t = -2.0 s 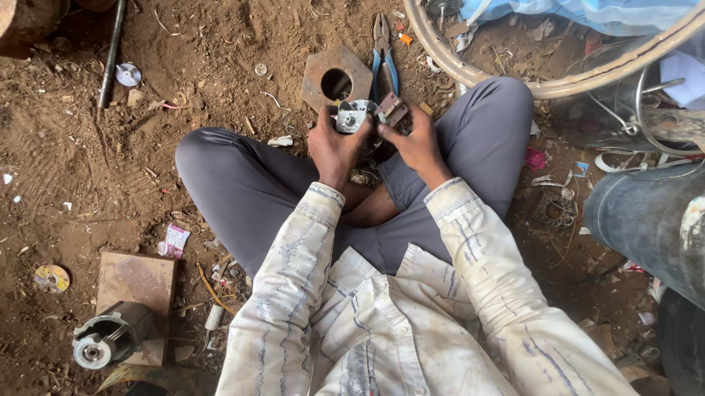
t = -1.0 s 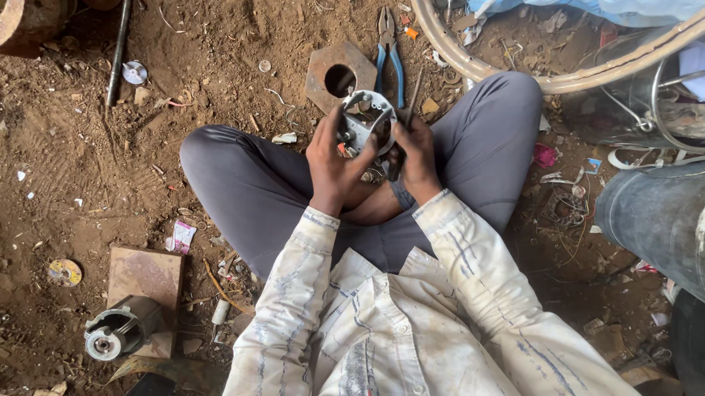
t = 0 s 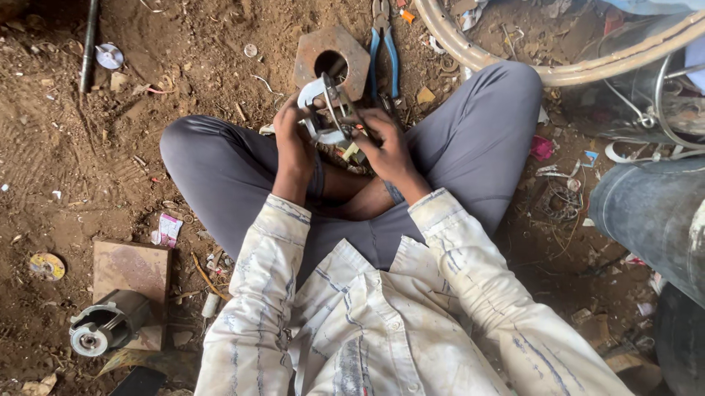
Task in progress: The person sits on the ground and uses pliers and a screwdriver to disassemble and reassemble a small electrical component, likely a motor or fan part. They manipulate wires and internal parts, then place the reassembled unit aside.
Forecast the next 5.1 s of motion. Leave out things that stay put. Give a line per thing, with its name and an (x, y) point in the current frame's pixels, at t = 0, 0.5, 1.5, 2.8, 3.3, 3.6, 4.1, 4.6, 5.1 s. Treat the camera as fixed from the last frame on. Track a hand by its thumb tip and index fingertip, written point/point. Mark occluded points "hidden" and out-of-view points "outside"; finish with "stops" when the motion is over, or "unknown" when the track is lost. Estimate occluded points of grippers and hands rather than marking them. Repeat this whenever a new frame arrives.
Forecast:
silver motor end bracket: (323, 110) (327, 121) (310, 106) (268, 121) (270, 119) (268, 132) (262, 124) (286, 102) (281, 101)
green-handled screwdriver: (358, 121) (374, 116) (426, 99) (323, 115) (315, 126) (315, 126) (315, 126) (315, 126) hidden
blue-handled pliers: (382, 36) (382, 36) (382, 36) (382, 36) (382, 36) (379, 39) (366, 58) (378, 76) (346, 132)
left hand: (298, 111)/(309, 95) (314, 108)/(321, 102) (272, 108)/(293, 82) (226, 127)/(249, 105) (241, 145)/(244, 99) (239, 155)/(248, 114) (225, 143)/(255, 109) (283, 129)/(252, 76) (284, 125)/(250, 67)
right hand: (355, 135)/(348, 124) (365, 130)/(375, 130) (429, 62)/(434, 64) (345, 117)/(346, 101) (371, 64)/(395, 43) (378, 66)/(397, 34) (371, 77)/(383, 56) (378, 84)/(368, 75) (350, 170)/(335, 146)

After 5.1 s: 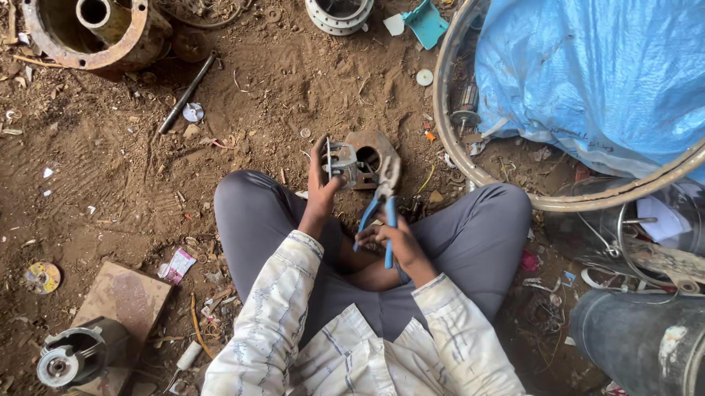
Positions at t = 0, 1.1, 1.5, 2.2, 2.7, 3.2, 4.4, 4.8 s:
silver motor end bracket: (344, 164) (358, 171) (360, 175) (378, 168) (382, 168) (388, 166) (379, 171) (375, 170)
blue-handled pliers: (384, 200) (382, 204) (386, 207) (408, 197) (411, 196) (411, 192) (407, 201) (402, 202)
left hand: (342, 182)/(327, 134) (371, 193)/(343, 142) (364, 184)/(343, 148) (330, 163)/(369, 196) (326, 163)/(347, 152) (332, 165)/(349, 143) (343, 178)/(332, 128) (378, 213)/(345, 126)
right hand: (380, 232)/(369, 210) (380, 228)/(380, 218) (381, 228)/(391, 208) (401, 217)/(407, 210) (400, 219)/(406, 210) (399, 217)/(403, 209) (399, 224)/(403, 217) (397, 226)/(401, 217)

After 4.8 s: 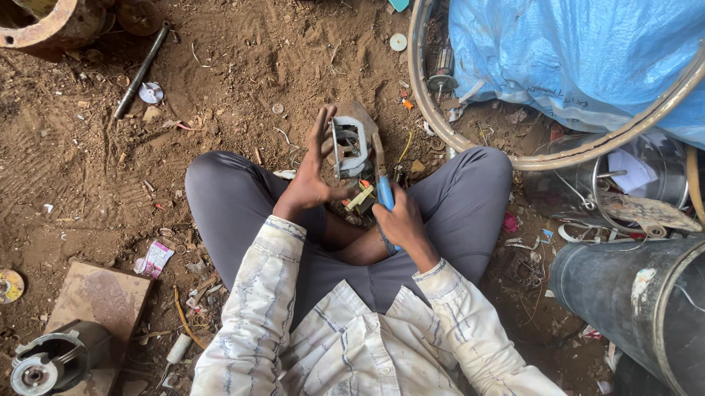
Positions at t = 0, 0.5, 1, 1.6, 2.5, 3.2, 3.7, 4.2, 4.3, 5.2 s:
silver motor end bracket: (351, 147) (351, 151) (356, 148) (362, 159) (358, 148) (343, 169) (317, 155) (314, 151) (321, 149) (331, 154)
blue-handled pliers: (382, 177) (384, 179) (389, 176) (392, 177) (394, 173) (385, 180) (400, 136) (389, 119) stops
left hand: (359, 191)/(314, 103) (360, 192)/(319, 103) (352, 186)/(324, 108) (353, 177)/(330, 117) (357, 154)/(320, 94) (317, 139)/(362, 168) (286, 141)/(333, 139) (304, 149)/(311, 133) (314, 153)/(311, 132) (319, 152)/(319, 134)
right hand: (379, 203)/(383, 192) (379, 204)/(382, 196) (386, 203)/(388, 191) (388, 204)/(391, 196) (390, 200)/(391, 188) (389, 200)/(398, 178) (401, 167)/(396, 152) (406, 125)/(410, 121) (400, 129)/(396, 133) (354, 158)/(351, 155)

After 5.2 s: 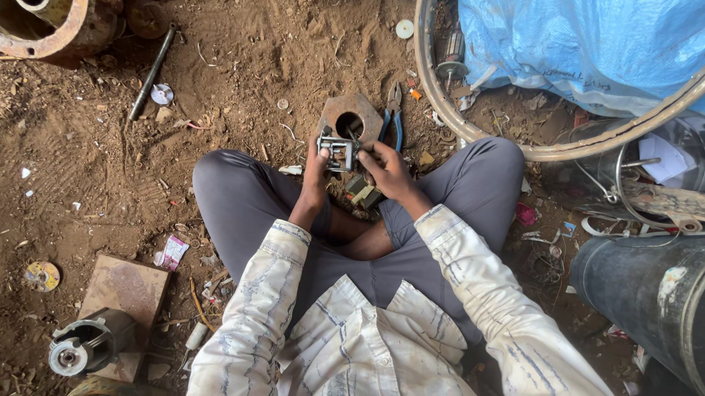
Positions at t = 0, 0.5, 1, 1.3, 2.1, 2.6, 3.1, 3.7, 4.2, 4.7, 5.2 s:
silver motor end bracket: (337, 153) (343, 158) (345, 156) (348, 156) (344, 155) (344, 156) (344, 156) (344, 156) (293, 141) (270, 145) (271, 145)
left hand: (324, 152)/(325, 132) (332, 157)/(329, 131) (334, 151)/(334, 134) (334, 153)/(334, 133) (332, 152)/(332, 132) (331, 153)/(333, 132) (330, 152)/(332, 132) (331, 152)/(334, 133) (268, 143)/(290, 119) (242, 154)/(264, 125) (242, 152)/(268, 123)
right hand: (360, 156)/(358, 153) (361, 163)/(361, 178) (367, 170)/(366, 162) (367, 164)/(367, 162) (366, 169)/(368, 162) (365, 165)/(368, 159) (365, 167)/(367, 158) (364, 167)/(365, 166) (353, 171)/(354, 166) (330, 176)/(329, 178) (318, 184)/(316, 177)

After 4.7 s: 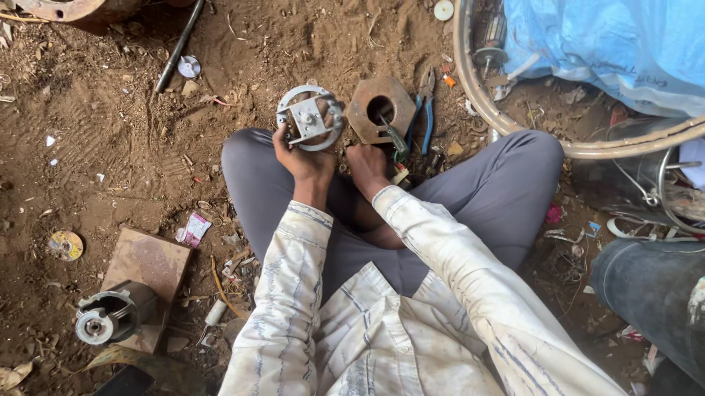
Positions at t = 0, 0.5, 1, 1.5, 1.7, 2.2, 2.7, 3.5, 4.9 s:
silver motor end bracket: (308, 118) (311, 117) (314, 120) (314, 123) (313, 134) (312, 133) (330, 176) (381, 194) (270, 238)
cylindrical metal motor housing: (115, 314) (115, 314) (115, 314) (115, 314) (115, 314) (115, 314) (115, 314) (115, 314) (224, 264)
left hand: (281, 125)/(304, 97) (282, 124)/(309, 95) (287, 125)/(313, 97) (284, 131)/(308, 103) (283, 136)/(308, 110) (285, 138)/(310, 110) (300, 171)/(319, 158) (385, 213)/(369, 185) (165, 311)/(187, 263)
right hand: (358, 157)/(356, 159) (348, 163)/(347, 156) (343, 156)/(346, 156) (420, 171)/(413, 174) (499, 219)/(489, 219) (594, 265)/(582, 251) (423, 175)/(421, 145) (408, 193)/(382, 190) (277, 248)/(261, 195)

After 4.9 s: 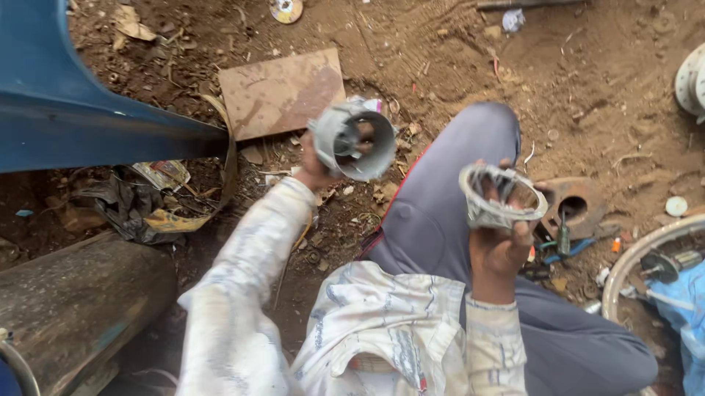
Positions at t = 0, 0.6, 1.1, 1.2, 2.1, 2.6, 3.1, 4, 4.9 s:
silver motor end bracket: (501, 198) (425, 168) (417, 171) (417, 170) (422, 178) (424, 165) (438, 166) (454, 168) (457, 167)
cylindrical metal motor housing: (354, 141) (396, 163) (390, 166) (390, 165) (375, 165) (378, 160) (387, 159) (400, 157) (403, 157)
left hand: (315, 118)/(359, 113) (367, 137)/(417, 142) (361, 145)/(403, 143) (361, 144)/(404, 146) (348, 141)/(381, 136) (348, 142)/(379, 136) (358, 152)/(375, 126) (366, 147)/(383, 122) (369, 147)/(386, 120)
right hand: (522, 217)/(529, 169) (387, 197)/(443, 181) (376, 207)/(461, 163) (377, 206)/(461, 160) (403, 216)/(423, 137) (398, 197)/(434, 121) (409, 200)/(453, 121) (442, 182)/(461, 146) (446, 179)/(461, 143)

